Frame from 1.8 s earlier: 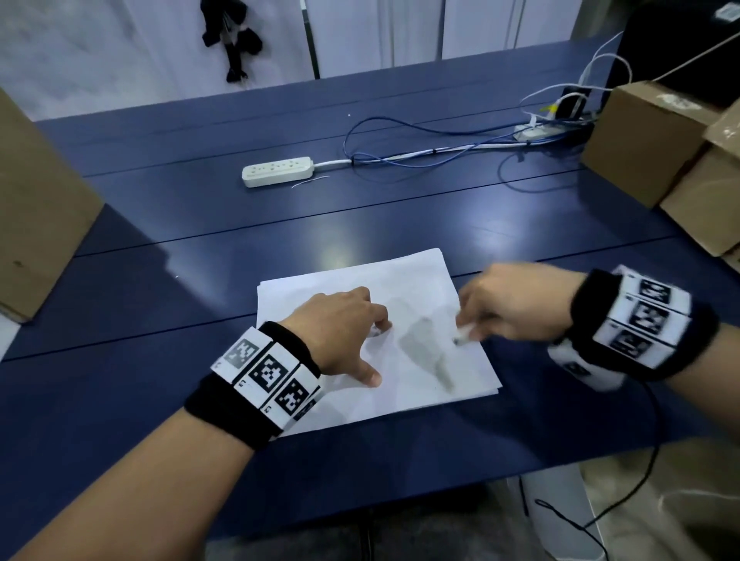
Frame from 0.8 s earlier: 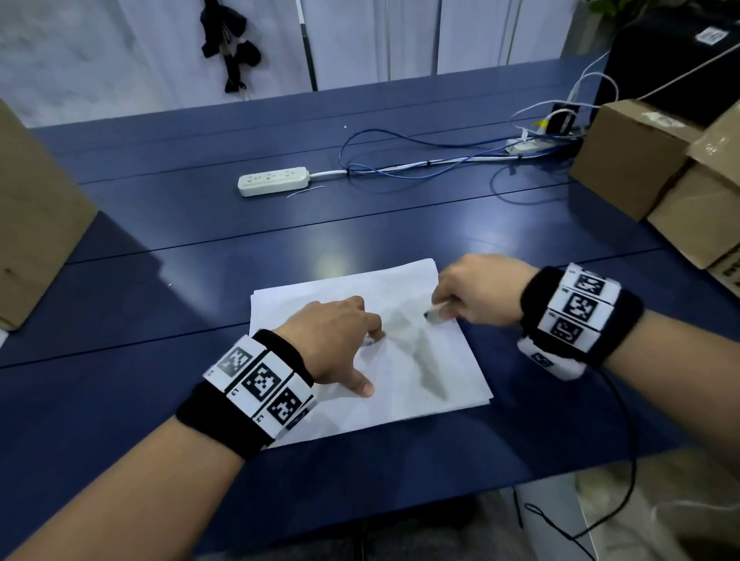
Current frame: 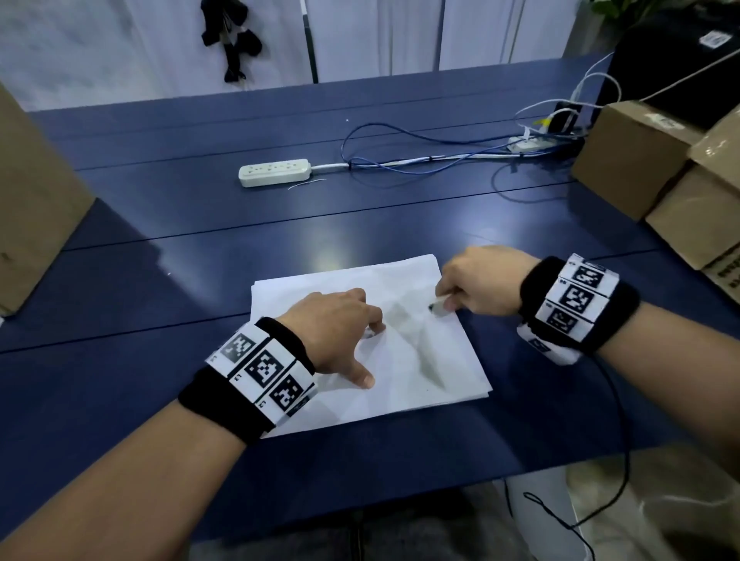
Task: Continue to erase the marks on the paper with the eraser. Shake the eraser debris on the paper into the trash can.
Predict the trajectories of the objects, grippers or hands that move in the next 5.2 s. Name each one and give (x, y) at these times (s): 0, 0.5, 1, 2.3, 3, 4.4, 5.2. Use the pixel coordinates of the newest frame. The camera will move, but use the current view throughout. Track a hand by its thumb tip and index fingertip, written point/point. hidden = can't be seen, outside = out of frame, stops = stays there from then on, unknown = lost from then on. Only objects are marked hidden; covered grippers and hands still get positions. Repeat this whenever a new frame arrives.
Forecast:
white eraser: (439, 305) (447, 310) (508, 293) hidden hidden (519, 289) (519, 289)
white paper sheets: (372, 345) (372, 343) (369, 344) (358, 341) (369, 342) (503, 493) (497, 513)
left hand: (378, 380)/(382, 327) (375, 380)/(379, 329) (369, 383)/(380, 330) (287, 376)/(263, 375) (270, 341)/(258, 372) (453, 490)/(443, 485) (465, 523)/(454, 521)
right hand: (440, 307)/(456, 303) (459, 313)/(465, 310) (495, 293)/(515, 302) (428, 297)/(435, 295) (461, 330)/(439, 317) unknown

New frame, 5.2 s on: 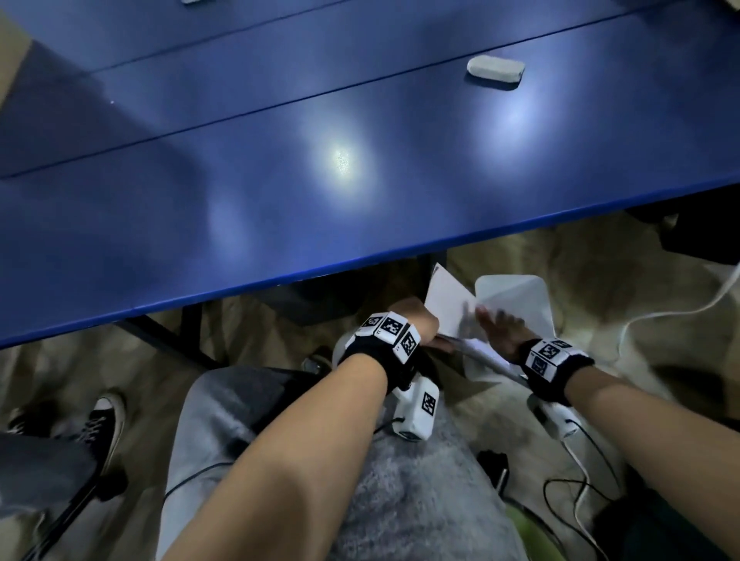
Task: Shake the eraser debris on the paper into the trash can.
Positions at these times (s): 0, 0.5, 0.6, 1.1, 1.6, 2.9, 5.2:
white paper sheets: (468, 324) (474, 318) (470, 308) (473, 311) (476, 318) (477, 295) (462, 311)
left hand: (434, 329)/(425, 330) (426, 315)/(424, 317) (435, 311)/(431, 316) (426, 312)/(426, 315) (425, 314)/(425, 316) (427, 293)/(415, 290) (404, 297)/(391, 293)
right hand: (469, 312)/(487, 309) (497, 285)/(506, 291) (470, 293)/(460, 291) (490, 290)/(487, 282) (493, 292)/(494, 291) (475, 330)/(457, 316) (514, 320)/(521, 330)

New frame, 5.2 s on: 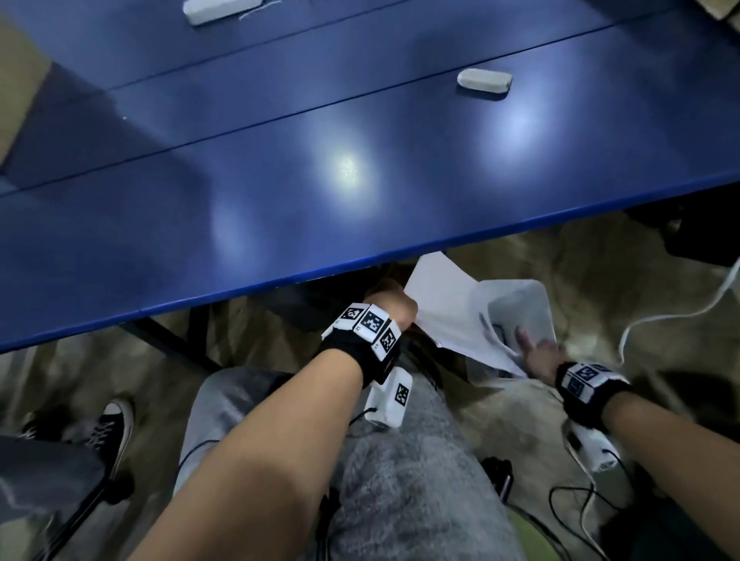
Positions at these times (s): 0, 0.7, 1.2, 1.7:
white paper sheets: (459, 315) (468, 334) (296, 159) (288, 136)
left hand: (401, 302)/(389, 298) (387, 322)/(384, 324) (141, 171)/(164, 181) (188, 135)/(180, 146)
right hand: (511, 324)/(520, 334) (540, 312)/(533, 325) (425, 129)/(449, 140) (374, 78)/(383, 75)

